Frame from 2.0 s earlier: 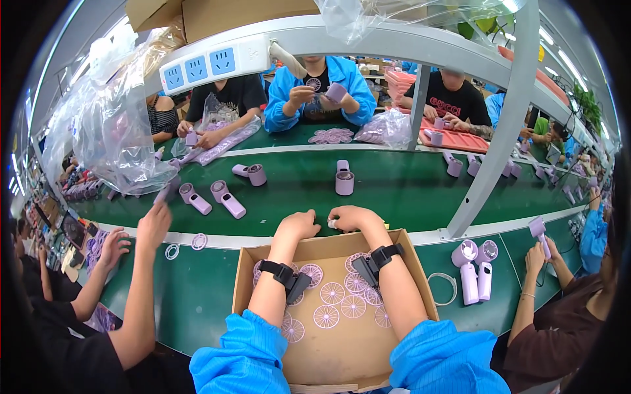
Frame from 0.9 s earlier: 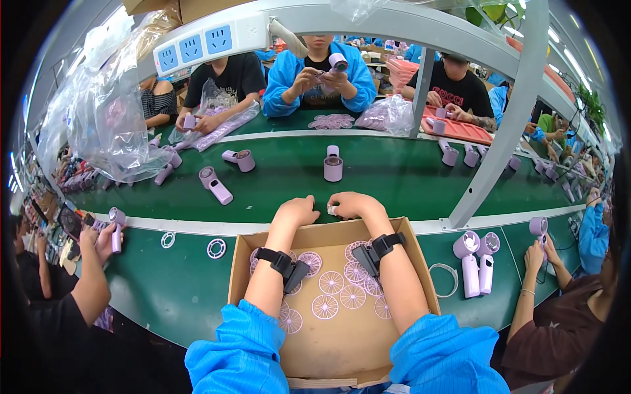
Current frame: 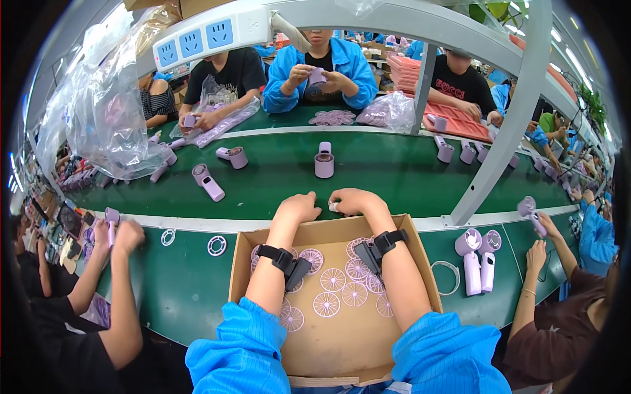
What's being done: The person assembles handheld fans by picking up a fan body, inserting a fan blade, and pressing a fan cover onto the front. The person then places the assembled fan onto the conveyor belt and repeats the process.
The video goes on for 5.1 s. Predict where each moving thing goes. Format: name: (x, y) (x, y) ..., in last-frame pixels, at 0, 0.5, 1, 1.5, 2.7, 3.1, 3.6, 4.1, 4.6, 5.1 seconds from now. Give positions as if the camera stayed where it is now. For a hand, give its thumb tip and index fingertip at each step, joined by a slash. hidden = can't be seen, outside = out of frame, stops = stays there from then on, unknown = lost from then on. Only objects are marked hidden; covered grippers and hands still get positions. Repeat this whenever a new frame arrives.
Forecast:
left hand: (318, 212)/(310, 202) (319, 212)/(310, 202) (320, 210)/(312, 202) (320, 209)/(312, 202) (325, 209)/(323, 201) (325, 209)/(319, 203) (325, 210)/(318, 203) (323, 211)/(314, 204) (321, 210)/(313, 201) (320, 208)/(313, 199)

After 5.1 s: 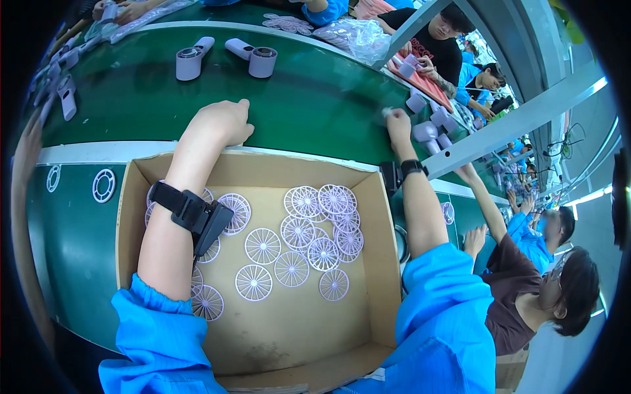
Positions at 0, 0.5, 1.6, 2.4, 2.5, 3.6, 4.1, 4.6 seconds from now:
lilac handheld fan body: (415, 101) (412, 97) (234, 60) (215, 67) (216, 70) (262, 60) (271, 62) (263, 60)
lilac spoked fan cover: hidden hidden hidden (229, 214) (235, 215) (288, 81) (288, 86) (285, 85)
left hand: (246, 129)/(237, 114) (247, 128)/(238, 115) (264, 61)/(261, 57) (228, 54)/(201, 50) (229, 56)/(199, 51) (284, 64)/(253, 10) (290, 72)/(264, 12) (284, 69)/(258, 11)
right hand: (382, 113)/(387, 113) (401, 99)/(413, 95) (248, 129)/(241, 92) (237, 214)/(229, 201) (235, 209)/(225, 196) (293, 91)/(293, 78) (298, 96)/(287, 70) (289, 96)/(294, 64)

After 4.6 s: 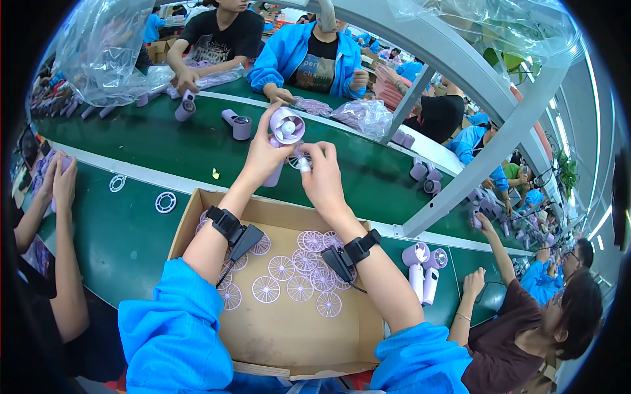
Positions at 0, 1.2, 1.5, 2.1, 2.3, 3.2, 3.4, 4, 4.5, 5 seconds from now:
lilac handheld fan body: (282, 140) (279, 143) (279, 141) (279, 141) (279, 141) (292, 154) stops
lilac spoked fan cover: (300, 157) (300, 157) (301, 155) (301, 154) (302, 154) (304, 141) stops

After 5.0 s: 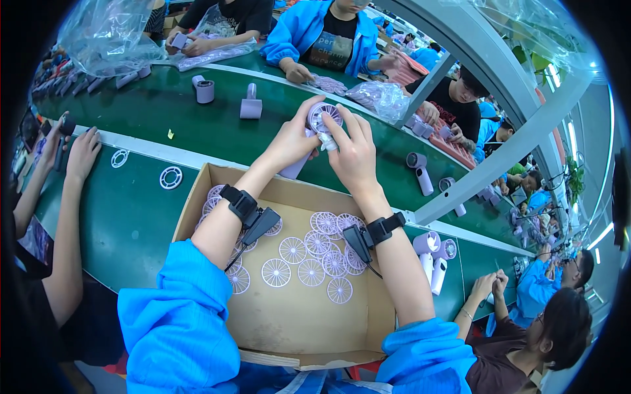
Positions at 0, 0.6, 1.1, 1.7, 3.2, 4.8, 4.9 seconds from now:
lilac handheld fan body: (314, 133) (314, 134) (314, 134) (316, 133) (333, 141) (254, 115) (254, 115)
lilac spoked fan cover: (326, 118) (328, 118) (328, 118) (328, 119) (337, 135) hidden hidden
left hand: (323, 137)/(323, 98) (322, 138)/(324, 100) (323, 136)/(321, 99) (326, 138)/(324, 101) (347, 155)/(345, 117) (321, 137)/(319, 126) (322, 160)/(323, 158)
right hand: (332, 139)/(326, 116) (332, 139)/(328, 115) (330, 139)/(327, 116) (332, 136)/(329, 115) (344, 132)/(337, 117) (311, 173)/(306, 170) (310, 179)/(305, 176)

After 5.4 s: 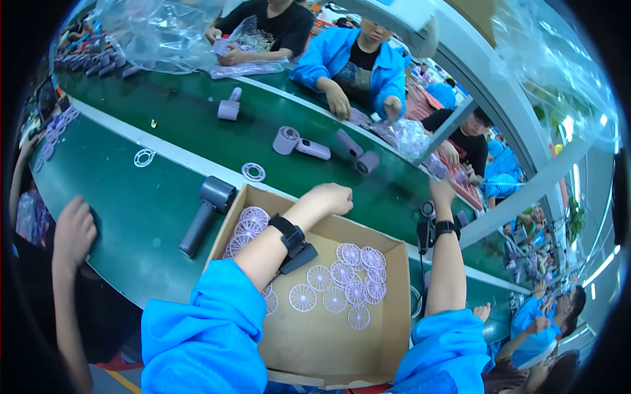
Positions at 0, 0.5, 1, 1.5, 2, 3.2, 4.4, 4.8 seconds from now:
lilac handheld fan body: (428, 210) (429, 209) (329, 144) (335, 143) (318, 134) (372, 159) (391, 168) (380, 167)
lilac spoked fan cover: hidden hidden hidden hidden (282, 277) (364, 177) (361, 182) (366, 177)
left hand: (347, 204)/(344, 203) (351, 205)/(348, 205) (347, 152)/(344, 154) (332, 136)/(328, 141) (318, 133)/(303, 125) (363, 161)/(343, 117) (365, 171)/(364, 127) (361, 170)/(355, 125)
right hand: (426, 178)/(436, 181) (428, 218)/(437, 218) (338, 229)/(333, 217) (307, 264)/(292, 246) (315, 285)/(292, 275) (364, 176)/(361, 166) (362, 174)/(358, 168) (368, 173)/(369, 163)

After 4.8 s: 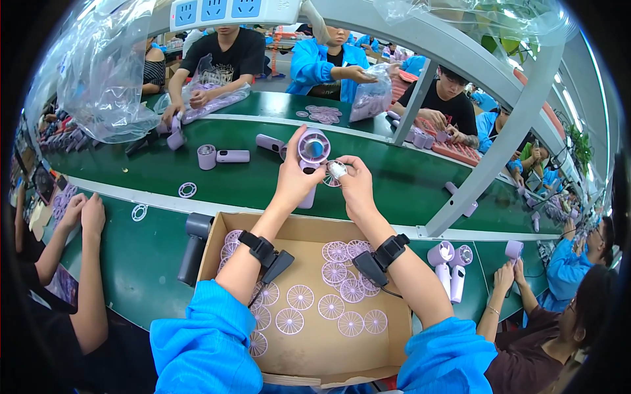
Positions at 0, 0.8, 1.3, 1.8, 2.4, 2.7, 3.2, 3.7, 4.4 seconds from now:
lilac handheld fan body: (312, 161) (302, 159) (304, 161) (314, 168) (319, 172) (318, 172) (320, 173) (319, 172) (312, 177)
lilac spoked fan cover: (333, 173) (326, 170) (325, 176) (333, 160) stops
left hand: (324, 168)/(304, 127) (316, 162)/(289, 128) (316, 165)/(295, 129) (321, 175)/(309, 139) (327, 178)/(327, 140) (327, 177)/(327, 142) (326, 181)/(329, 143) (328, 181)/(328, 143) (308, 142)/(324, 172)
right hand: (333, 169)/(332, 159) (327, 185)/(323, 160) (327, 187)/(324, 165) (329, 173)/(333, 152) (332, 172)/(333, 150) (333, 173)/(331, 151) (333, 175)/(330, 152) (334, 173)/(333, 151) (328, 172)/(329, 148)

